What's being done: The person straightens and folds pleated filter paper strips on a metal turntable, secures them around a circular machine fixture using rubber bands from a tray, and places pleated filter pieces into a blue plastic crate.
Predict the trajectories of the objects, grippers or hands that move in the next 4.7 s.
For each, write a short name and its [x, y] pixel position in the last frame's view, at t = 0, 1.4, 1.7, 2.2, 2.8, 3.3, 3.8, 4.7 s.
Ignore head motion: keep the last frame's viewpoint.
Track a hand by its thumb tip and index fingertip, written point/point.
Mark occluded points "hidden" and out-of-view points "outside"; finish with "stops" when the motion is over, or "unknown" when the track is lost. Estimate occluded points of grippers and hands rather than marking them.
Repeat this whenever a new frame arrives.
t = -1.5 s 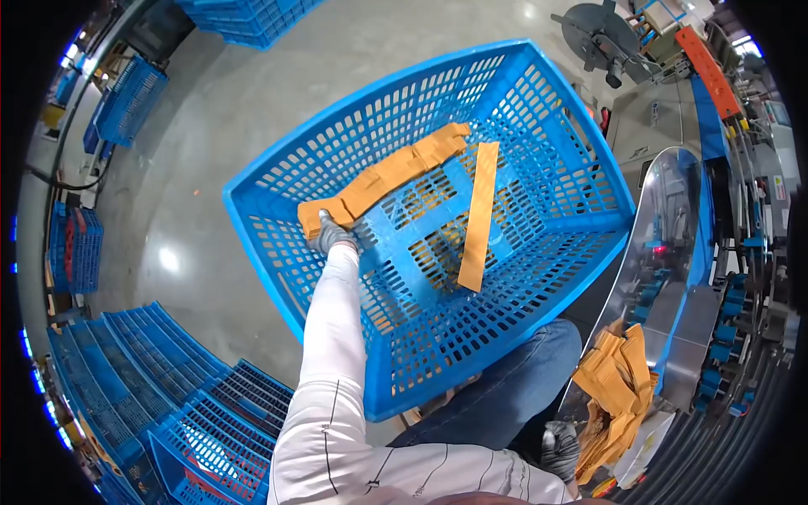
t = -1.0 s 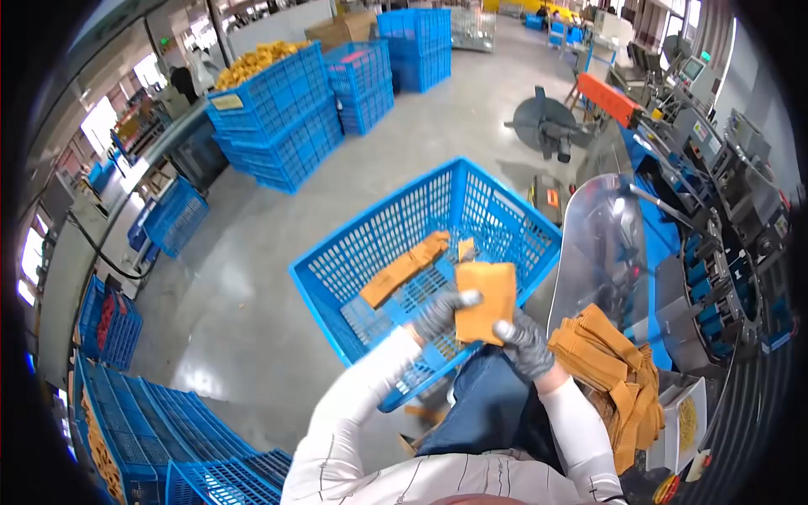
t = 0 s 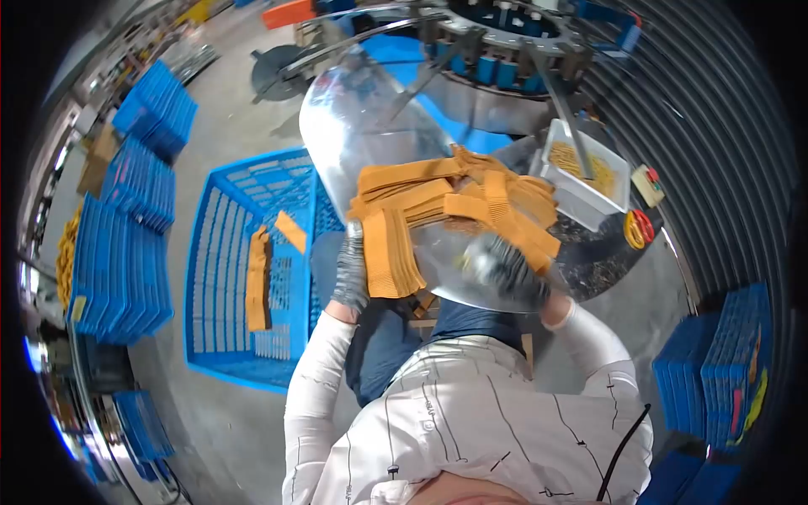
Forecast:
stack of orange pleated filter strips: [391, 252] [434, 270] [425, 272] [337, 259] [214, 255] [391, 221] [353, 222] [419, 224]
small bunch of orange pleated filter strips: hidden hidden [457, 273] [524, 222] [654, 233] [440, 268] [588, 195] [481, 240]
left hand: [359, 218]/[380, 218] [426, 249]/[414, 230] [414, 247]/[428, 241] [305, 232]/[342, 211] [192, 251]/[208, 231] [397, 236]/[369, 203] [369, 237]/[338, 214] [436, 251]/[420, 213]
right hand: [492, 247]/[484, 241] [438, 248]/[441, 229] [465, 245]/[446, 243] [553, 193]/[525, 196] [671, 214]/[655, 201] [452, 257]/[445, 232] [627, 162]/[625, 149] [500, 246]/[510, 206]

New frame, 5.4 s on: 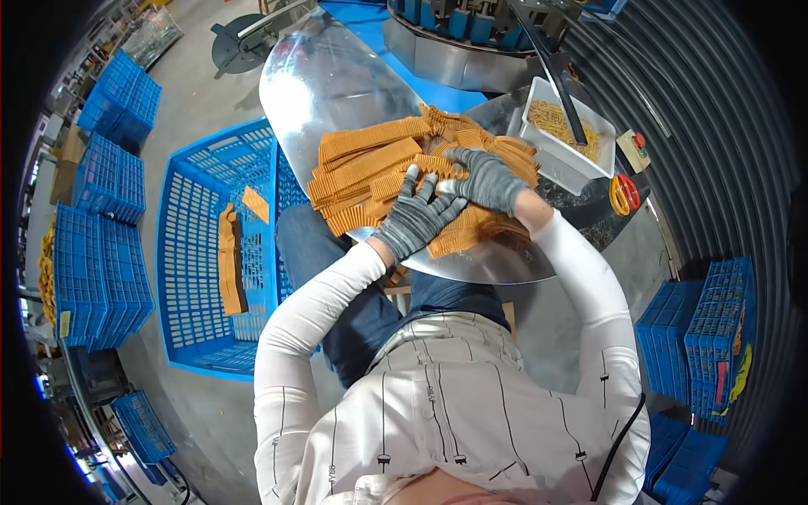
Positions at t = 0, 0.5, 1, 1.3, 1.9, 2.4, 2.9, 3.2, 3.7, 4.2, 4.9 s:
orange pleated filter paper strip: hidden [458, 136] [454, 147] [393, 171] [406, 203] [366, 265] [452, 244] [418, 221] [419, 183] [469, 221] [498, 241]
left hand: [443, 216]/[463, 200] [360, 172]/[359, 164] [376, 193]/[368, 170] [355, 209]/[338, 173] [391, 215]/[392, 197] [367, 281]/[347, 216] [382, 317]/[400, 297] [322, 283]/[337, 265] [289, 200]/[298, 192] [337, 173]/[339, 158] [372, 243]/[374, 226]
right hand: [452, 176]/[456, 160] [480, 146]/[479, 138] [472, 147]/[447, 125] [407, 144]/[381, 131] [417, 213]/[419, 180] [415, 270]/[424, 240] [532, 185]/[531, 148] [567, 180]/[559, 163] [630, 211]/[601, 194] [644, 237]/[644, 221] [629, 233]/[629, 220]

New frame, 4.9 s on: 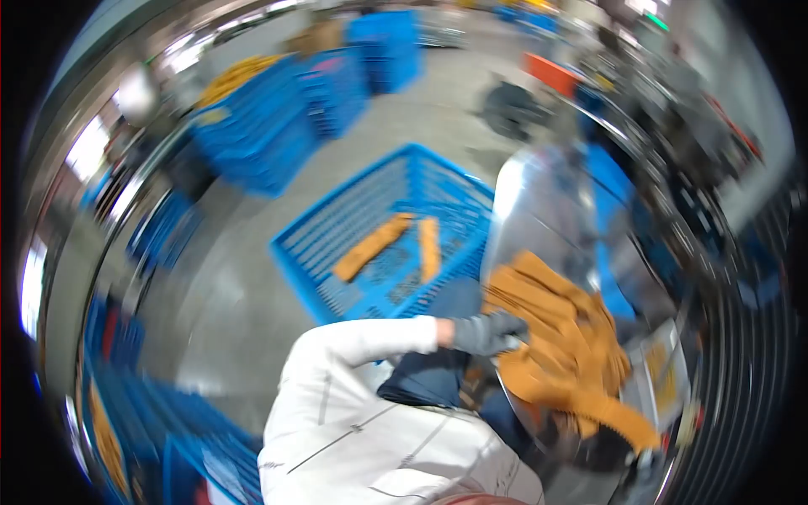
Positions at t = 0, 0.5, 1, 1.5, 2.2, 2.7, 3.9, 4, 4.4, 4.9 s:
orange pleated filter paper strip: [574, 401] [542, 404] [534, 418] [544, 384] [562, 363] [609, 380] hidden hidden [654, 295] [647, 243]
left hand: [516, 344]/[524, 336] [475, 359]/[484, 349] [471, 367]/[477, 360] [491, 333]/[488, 328] [510, 316]/[508, 312] [590, 319]/[587, 319] [685, 324]/[683, 315] [686, 324]/[683, 315] [621, 282]/[618, 280] [574, 277]/[575, 278]
right hand: [638, 454]/[644, 447] [625, 429]/[621, 429] [608, 442]/[606, 440] [606, 408]/[601, 407] [620, 401]/[611, 404] [650, 423]/[652, 417] [690, 312]/[692, 317] [689, 312]/[693, 316] [678, 248]/[683, 251] [682, 240]/[677, 246]

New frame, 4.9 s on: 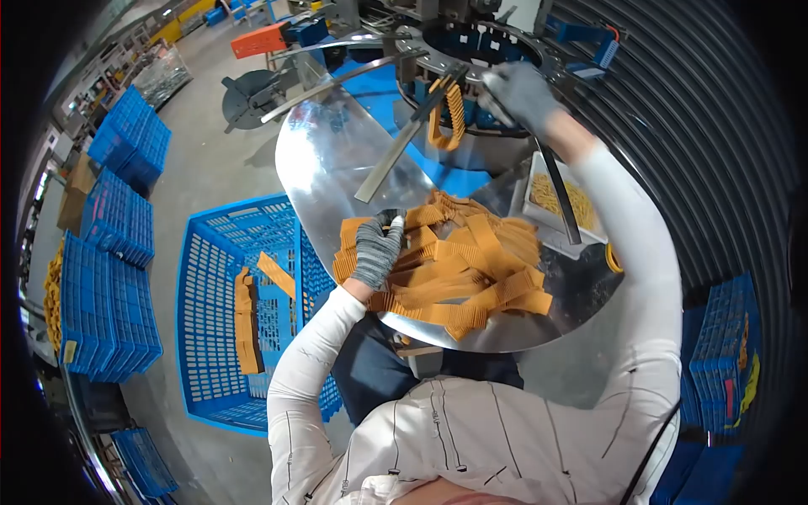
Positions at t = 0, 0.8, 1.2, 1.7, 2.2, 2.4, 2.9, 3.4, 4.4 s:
orange pleated filter paper strip: [423, 311] [423, 311] [423, 311] [423, 311] [422, 313] [418, 313] [422, 321] [447, 280] [498, 234]
left hand: [400, 217]/[403, 215] [445, 132]/[434, 98] [467, 267]/[465, 254] [463, 327]/[460, 293] [398, 312]/[396, 293] [389, 325]/[394, 305] [365, 307]/[367, 290] [362, 289]/[366, 284] [471, 254]/[452, 248]
right hand: [484, 90]/[482, 99] [547, 306]/[541, 308] [548, 283]/[550, 277] [535, 274]/[537, 267] [481, 321]/[485, 329] [481, 320]/[485, 323] [494, 334]/[494, 316] [528, 308]/[524, 298] [557, 275]/[564, 270]

